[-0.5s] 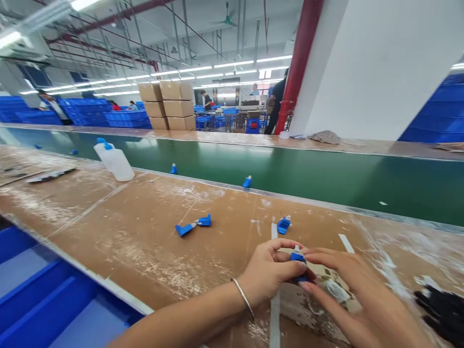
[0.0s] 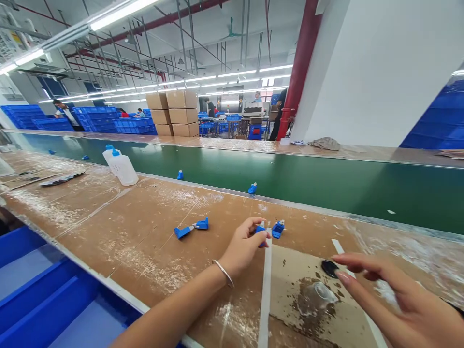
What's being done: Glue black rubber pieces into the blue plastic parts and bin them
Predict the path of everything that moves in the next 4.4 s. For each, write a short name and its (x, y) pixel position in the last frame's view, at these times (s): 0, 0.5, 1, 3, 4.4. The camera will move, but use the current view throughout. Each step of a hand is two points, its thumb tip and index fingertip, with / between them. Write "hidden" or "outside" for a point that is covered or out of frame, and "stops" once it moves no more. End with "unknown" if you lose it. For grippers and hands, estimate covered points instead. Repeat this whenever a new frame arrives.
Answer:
blue plastic part: (260, 230) (231, 228) (211, 227) (211, 227) (207, 236)
blue plastic part: (183, 232) (183, 232) (183, 232) (183, 232) (173, 236)
blue plastic part: (278, 229) (278, 226) (303, 276) (182, 302) (221, 260)
blue plastic part: (252, 189) (252, 189) (252, 189) (301, 203) (243, 228)
left hand: (270, 231)/(267, 223) (228, 221)/(232, 214) (309, 274)/(309, 282) (201, 294)/(199, 281) (211, 245)/(204, 221)

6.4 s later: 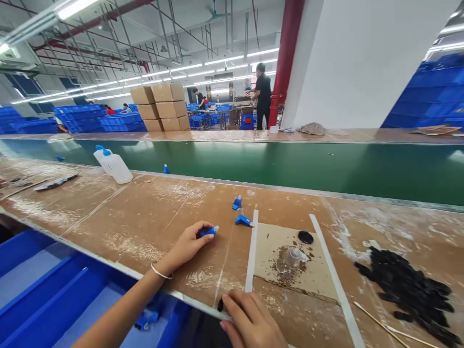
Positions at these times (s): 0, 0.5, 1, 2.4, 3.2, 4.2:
blue plastic part: (207, 232) (223, 237) (267, 228) (277, 244) (276, 246) (263, 238)
black rubber piece: (221, 304) (245, 305) (312, 264) (303, 238) (285, 247) hidden
left hand: (212, 235)/(214, 230) (222, 233)/(225, 232) (266, 221)/(273, 224) (278, 237)/(279, 240) (277, 238)/(279, 240) (270, 239)/(272, 234)
right hand: (228, 318)/(219, 300) (251, 312)/(243, 281) (318, 269)/(323, 245) (307, 238)/(306, 217) (291, 248)/(283, 230) (333, 245)/(327, 243)

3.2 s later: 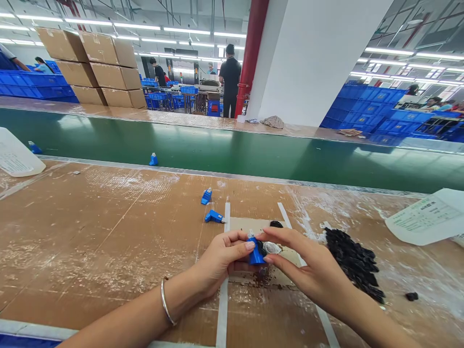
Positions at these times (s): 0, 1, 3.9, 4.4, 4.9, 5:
blue plastic part: (254, 251) (237, 243) (80, 311) outside hidden hidden
blue plastic part: (154, 159) (154, 159) (154, 159) (154, 159) (154, 159) (193, 219)
black rubber piece: hidden hidden hidden hidden (308, 258) (298, 253)
left hand: (257, 243)/(256, 243) (249, 244)/(249, 236) (77, 328)/(87, 303) outside (176, 235)/(175, 216) (190, 225)/(194, 209)
right hand: (271, 252)/(263, 232) (307, 239)/(300, 237) unknown

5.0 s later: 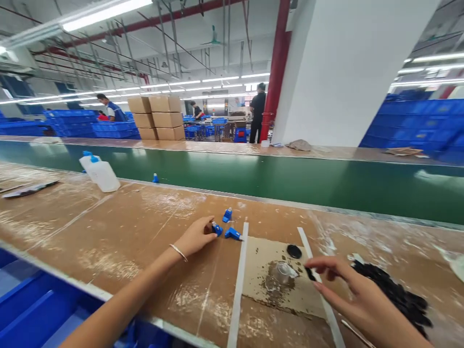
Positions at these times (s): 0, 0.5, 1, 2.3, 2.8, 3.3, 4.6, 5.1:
blue plastic part: (217, 229) (234, 216) (250, 241) (266, 257) (268, 256) (263, 252) hidden (192, 222)
black rubber piece: (310, 274) (283, 265) (284, 265) (271, 257) (273, 258) (261, 256) hidden hidden
left hand: (215, 235)/(218, 223) (241, 215)/(236, 220) (252, 229)/(258, 237) (270, 257)/(274, 257) (272, 259)/(279, 255) (264, 244)/(273, 249) (210, 221)/(205, 227) (230, 229)/(239, 223)
right hand: (317, 279)/(308, 267) (295, 271)/(280, 260) (293, 271)/(280, 261) (277, 261)/(276, 248) (278, 256)/(276, 248) (390, 270)/(382, 263) (300, 271)/(289, 254) (293, 273)/(280, 258)

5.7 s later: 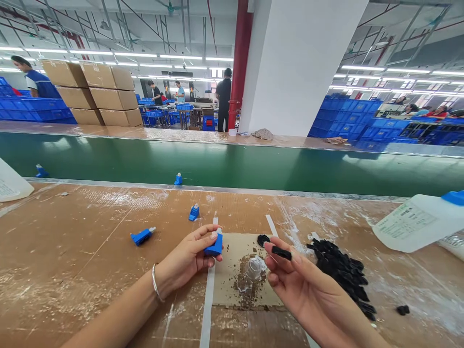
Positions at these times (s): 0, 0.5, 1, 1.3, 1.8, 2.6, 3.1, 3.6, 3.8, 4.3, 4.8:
blue plastic part: (215, 245) (223, 256) (227, 263) (224, 261) (206, 251) (151, 221) (119, 234) stops
blue plastic part: (178, 180) (178, 180) (178, 180) (178, 180) (178, 180) (215, 184) (216, 237) (262, 248) (227, 232) (227, 237) (229, 240)
black rubber piece: (281, 252) (251, 250) (236, 263) hidden hidden hidden hidden hidden hidden hidden hidden
left hand: (220, 234)/(222, 230) (228, 249)/(231, 241) (229, 253)/(235, 248) (235, 257)/(239, 248) (218, 249)/(209, 232) (154, 229)/(163, 218) (173, 233)/(176, 213) (264, 258)/(265, 239) (235, 238)/(231, 224) (232, 241)/(231, 233) (234, 245)/(233, 236)
right hand: (290, 254)/(271, 240) (257, 258)/(257, 238) (244, 271)/(238, 249) (241, 269)/(232, 252) (250, 236)/(245, 219) (212, 185)/(214, 187) (211, 240)/(223, 238) (268, 260)/(274, 256) (323, 274)/(310, 273) (321, 287)/(316, 295) (323, 291)/(315, 295)

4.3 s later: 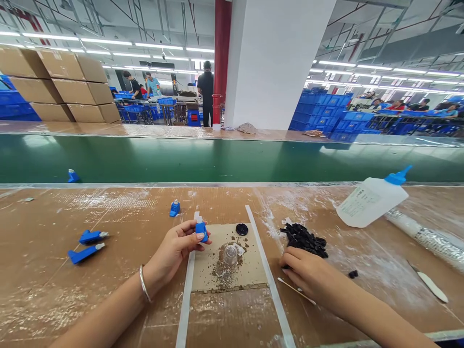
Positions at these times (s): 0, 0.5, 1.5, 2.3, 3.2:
blue plastic part: (202, 231) (202, 233) (201, 237) (206, 250) (203, 252)
black rubber piece: hidden (283, 263) (229, 253) (226, 241) (218, 252)
left hand: (207, 234)/(207, 227) (209, 238)/(209, 230) (210, 243)/(212, 232) (215, 257)/(217, 229) (216, 255)/(221, 234)
right hand: (289, 266)/(284, 274) (290, 270)/(284, 275) (239, 258)/(221, 246) (231, 244)/(232, 226) (225, 255)/(217, 243)

